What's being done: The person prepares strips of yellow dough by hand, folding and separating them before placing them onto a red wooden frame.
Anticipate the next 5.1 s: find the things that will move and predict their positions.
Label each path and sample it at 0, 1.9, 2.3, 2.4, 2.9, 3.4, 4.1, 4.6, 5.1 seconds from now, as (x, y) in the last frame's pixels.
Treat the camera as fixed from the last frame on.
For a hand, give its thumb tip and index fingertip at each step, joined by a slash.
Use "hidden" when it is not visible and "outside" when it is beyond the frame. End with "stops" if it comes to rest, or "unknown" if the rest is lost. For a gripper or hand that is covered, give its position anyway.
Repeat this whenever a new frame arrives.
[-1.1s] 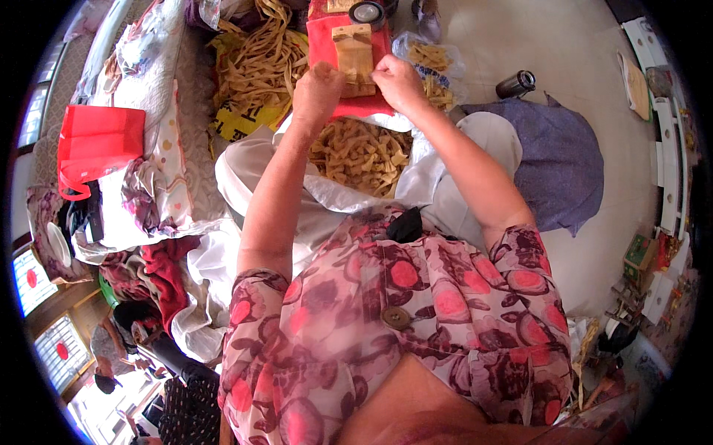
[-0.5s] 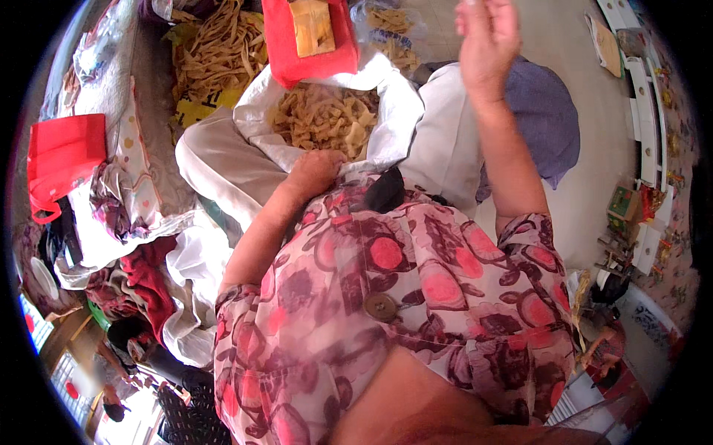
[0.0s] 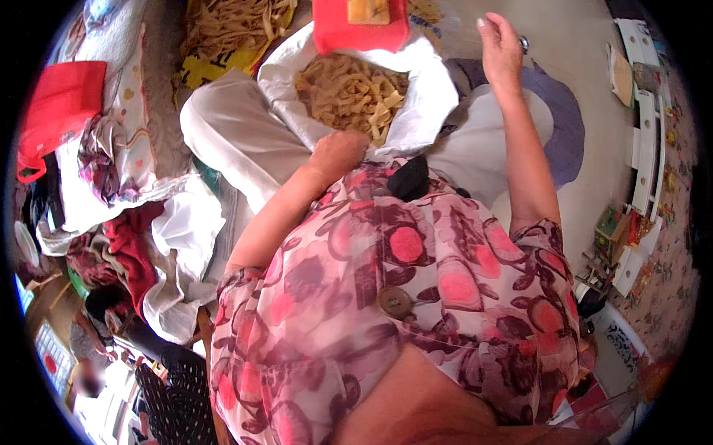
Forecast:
long yellow dough strip: hidden (502, 109) (420, 83) (409, 119) (387, 80) (393, 72) (366, 36) (381, 36) (355, 67)
left hand: (359, 146)/(358, 150) (293, 37)/(295, 72) (341, 86)/(336, 80) (359, 112)/(352, 105) (362, 74)/(387, 75) (369, 76)/(359, 68) (371, 57)/(375, 67) (338, 59)/(338, 66) (349, 70)/(362, 73)
right hand: (480, 22)/(485, 14) (669, 162)/(663, 150) (515, 65)/(509, 55) (473, 72)/(470, 59) (390, 126)/(399, 109) (408, 70)/(408, 64) (372, 40)/(360, 28) (379, 32)/(381, 21) (360, 56)/(352, 60)

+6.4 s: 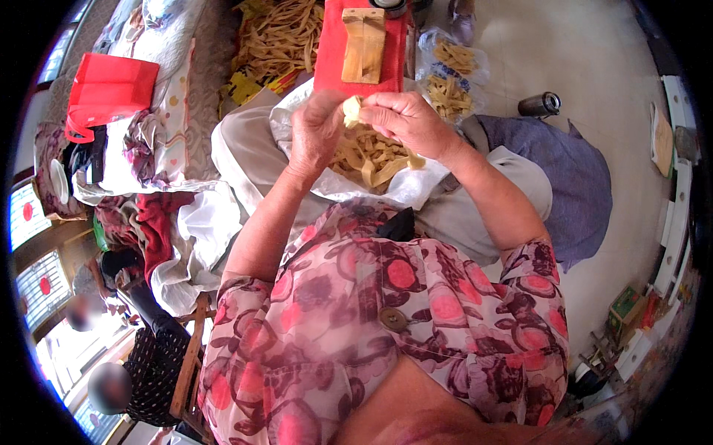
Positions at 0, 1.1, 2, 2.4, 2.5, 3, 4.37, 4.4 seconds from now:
long yellow dough strip: (353, 110) (355, 90) (354, 94) (356, 124) (353, 120) (366, 67) (364, 120) (368, 116)
left hand: (346, 105)/(348, 103) (353, 98)/(351, 92) (323, 94)/(327, 94) (342, 127)/(350, 106) (336, 123)/(342, 104) (341, 72)/(348, 70) (363, 107)/(374, 111) (367, 111)/(377, 115)
right hand: (362, 116)/(359, 118) (368, 99)/(358, 89) (388, 78)/(381, 87) (352, 124)/(358, 129) (348, 128)/(358, 134) (376, 70)/(379, 78) (363, 133)/(363, 131) (366, 125)/(365, 126)

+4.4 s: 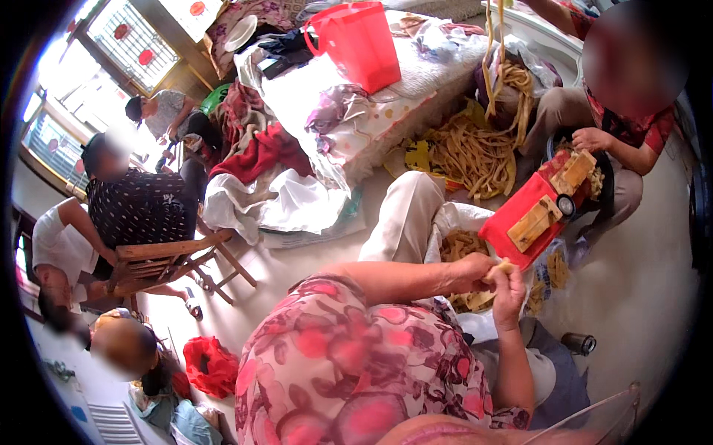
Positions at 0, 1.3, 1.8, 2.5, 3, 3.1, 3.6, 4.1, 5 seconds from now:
long yellow dough strip: (502, 267) (511, 254) (531, 252) (518, 249) (527, 252) (513, 257) (494, 255) (530, 232) (516, 242)
left hand: (501, 263)/(504, 271) (503, 245)/(508, 245) (498, 222)/(492, 238) (512, 255)/(512, 252) (502, 253)/(511, 236) (501, 257)/(517, 240) (486, 241)/(496, 236) (520, 216)/(519, 219) (512, 228)/(517, 229)
right hand: (500, 272)/(499, 272) (517, 266)/(516, 257) (541, 256)/(532, 256) (527, 256)/(520, 254) (540, 257)/(536, 260) (524, 258)/(522, 261) (495, 263)/(492, 272) (537, 238)/(532, 244) (510, 250)/(503, 250)

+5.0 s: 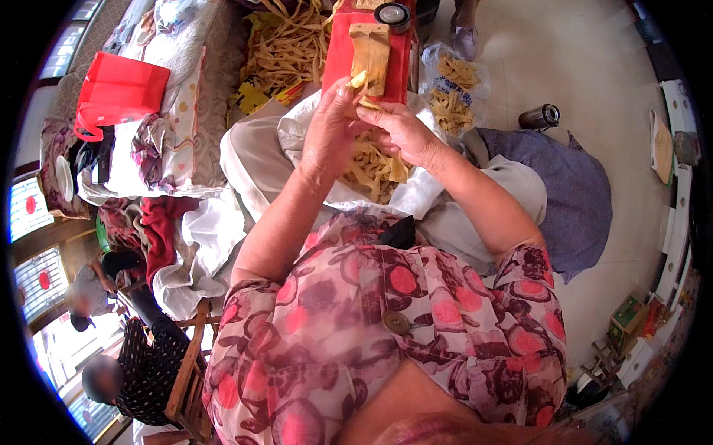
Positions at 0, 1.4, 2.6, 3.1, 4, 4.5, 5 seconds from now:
long yellow dough strip: (363, 96) (370, 177) (355, 129) (370, 174) (368, 108) (377, 104) (356, 144)
left hand: (344, 89)/(354, 83) (359, 137)/(360, 134) (365, 149)/(376, 141) (352, 141)/(359, 113) (354, 117)/(361, 112) (342, 117)/(341, 100) (341, 140)/(348, 123)
right hand: (362, 110)/(356, 114) (359, 152)/(354, 139) (357, 141)/(357, 141) (365, 126)/(354, 134) (374, 116)/(364, 113) (394, 98)/(394, 102) (357, 149)/(366, 145)

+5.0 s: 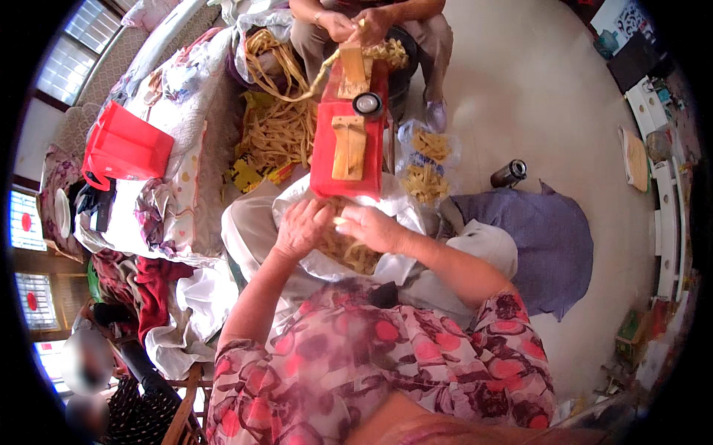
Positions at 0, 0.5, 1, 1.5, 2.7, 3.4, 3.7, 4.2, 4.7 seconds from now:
long yellow dough strip: (339, 221) (347, 174) (352, 150) (341, 192) (377, 259) (347, 205) (351, 205) (363, 203) (389, 259)
left hand: (326, 218)/(332, 204) (329, 174)/(334, 171) (334, 149)/(335, 155) (337, 201)/(339, 199) (345, 215)/(350, 197) (340, 201)/(344, 196) (358, 213)/(351, 198) (337, 207)/(342, 186) (343, 222)/(346, 209)
right hand: (339, 226)/(348, 222) (360, 174)/(365, 181) (358, 151)/(363, 158) (352, 196)/(356, 188) (351, 208)/(346, 214) (354, 208)/(352, 212) (357, 198)/(360, 203) (382, 168)/(377, 184) (349, 222)/(359, 227)

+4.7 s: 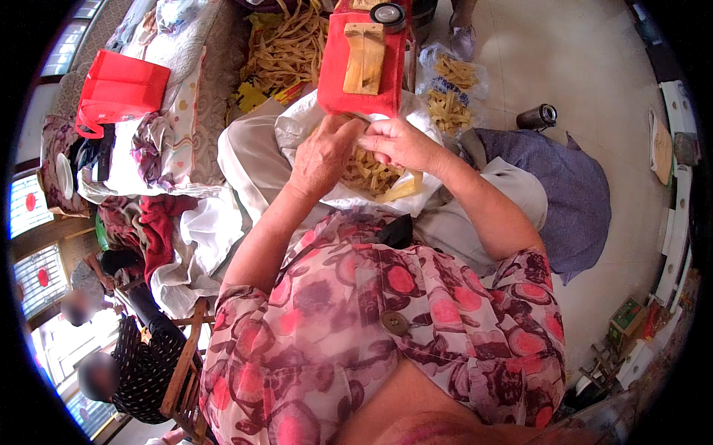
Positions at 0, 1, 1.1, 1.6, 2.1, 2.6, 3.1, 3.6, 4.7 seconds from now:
long yellow dough strip: (403, 187) (369, 67) (367, 64) (355, 116) (365, 131) (370, 167) (397, 90) (358, 125) (362, 117)
left hand: (352, 141)/(356, 127) (344, 66)/(343, 66) (345, 65)/(343, 65) (355, 132)/(366, 129) (365, 135)/(380, 139) (350, 131)/(371, 105) (391, 93)/(395, 84) (350, 119)/(351, 109) (328, 122)/(328, 119)
right hand: (360, 141)/(371, 148) (376, 64)/(379, 77) (374, 63)/(379, 75) (364, 122)/(366, 111) (367, 122)/(374, 129) (369, 116)/(360, 131) (399, 109)/(403, 104) (365, 129)/(359, 131) (381, 95)/(387, 100)

